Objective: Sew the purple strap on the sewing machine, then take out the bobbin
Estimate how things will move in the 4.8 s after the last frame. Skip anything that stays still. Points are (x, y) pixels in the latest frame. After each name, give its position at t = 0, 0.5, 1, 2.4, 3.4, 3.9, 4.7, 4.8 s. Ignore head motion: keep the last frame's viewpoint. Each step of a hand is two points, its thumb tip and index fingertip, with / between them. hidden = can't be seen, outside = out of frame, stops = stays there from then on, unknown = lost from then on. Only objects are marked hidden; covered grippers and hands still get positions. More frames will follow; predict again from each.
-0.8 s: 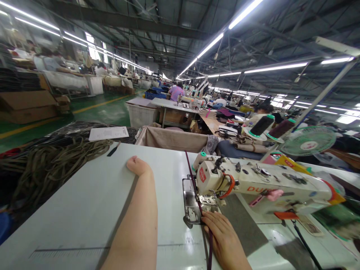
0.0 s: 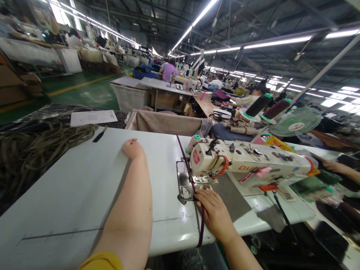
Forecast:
left hand: (136, 144)/(137, 139) (170, 150)/(170, 147) (186, 158)/(180, 150) (175, 143)/(171, 141) (177, 163)/(174, 157) (179, 169)/(175, 150) (178, 167)/(169, 145) (178, 166)/(168, 145)

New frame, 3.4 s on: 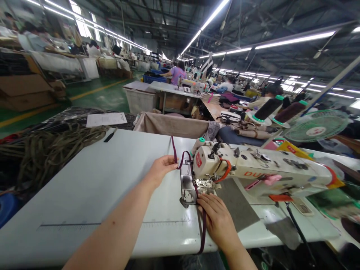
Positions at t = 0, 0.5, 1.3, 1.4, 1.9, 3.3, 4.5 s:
left hand: (180, 166)/(178, 160) (182, 172)/(179, 153) (181, 170)/(173, 147) (181, 169)/(173, 147) (180, 166)/(178, 157) (169, 152)/(170, 151) (180, 165)/(176, 157)

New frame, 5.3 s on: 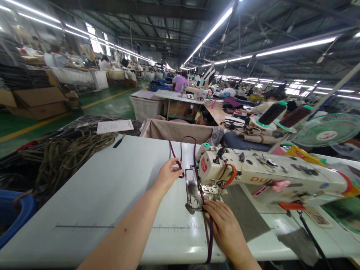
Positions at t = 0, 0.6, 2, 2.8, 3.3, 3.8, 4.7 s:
left hand: (184, 171)/(179, 160) (184, 169)/(183, 165) (183, 167)/(183, 167) (177, 164)/(174, 160) (180, 169)/(183, 159) (200, 163)/(193, 147) (201, 159)/(197, 147)

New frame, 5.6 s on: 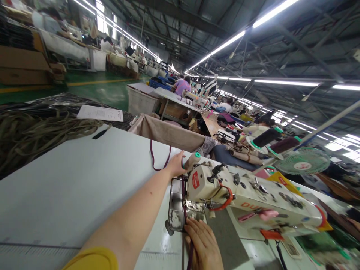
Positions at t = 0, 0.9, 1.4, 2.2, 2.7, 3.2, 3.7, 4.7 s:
purple strap: (184, 205) (184, 204) (185, 205) (185, 208) (186, 210) (185, 210) (185, 209) (187, 213)
left hand: (184, 170)/(183, 151) (174, 164)/(177, 151) (171, 162)/(175, 152) (164, 183)/(166, 171) (157, 178)/(159, 173) (157, 180)/(159, 174) (157, 180)/(159, 175) (158, 180)/(161, 176)
right hand: (190, 235)/(184, 226) (190, 235)/(184, 225) (190, 235)/(183, 226) (187, 237)/(182, 227) (187, 237)/(181, 228) (185, 239)/(181, 228) (184, 239)/(181, 229) (188, 238)/(182, 230)

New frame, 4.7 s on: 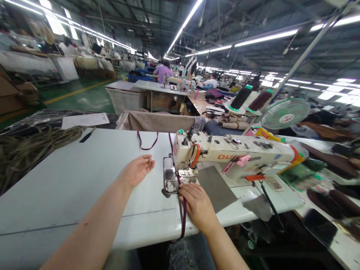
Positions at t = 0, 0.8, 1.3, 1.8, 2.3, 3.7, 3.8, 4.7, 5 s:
left hand: (150, 161)/(151, 156) (150, 161)/(151, 156) (151, 160)/(151, 156) (151, 160)/(151, 156) (151, 160)/(151, 156) (149, 160)/(150, 155) (149, 160)/(150, 156) (141, 155)/(142, 151) (142, 157)/(145, 154)

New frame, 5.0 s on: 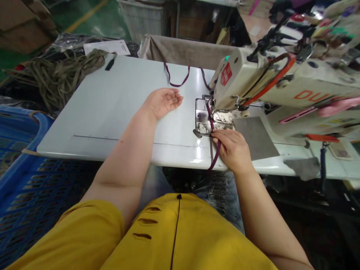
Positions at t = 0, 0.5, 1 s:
purple strap: (211, 119) (191, 122) (180, 125)
left hand: (174, 92)/(177, 89) (192, 113)/(194, 114) (192, 119)/(194, 114)
right hand: (214, 138)/(210, 134) (187, 141)/(180, 138) (159, 175)/(157, 177)

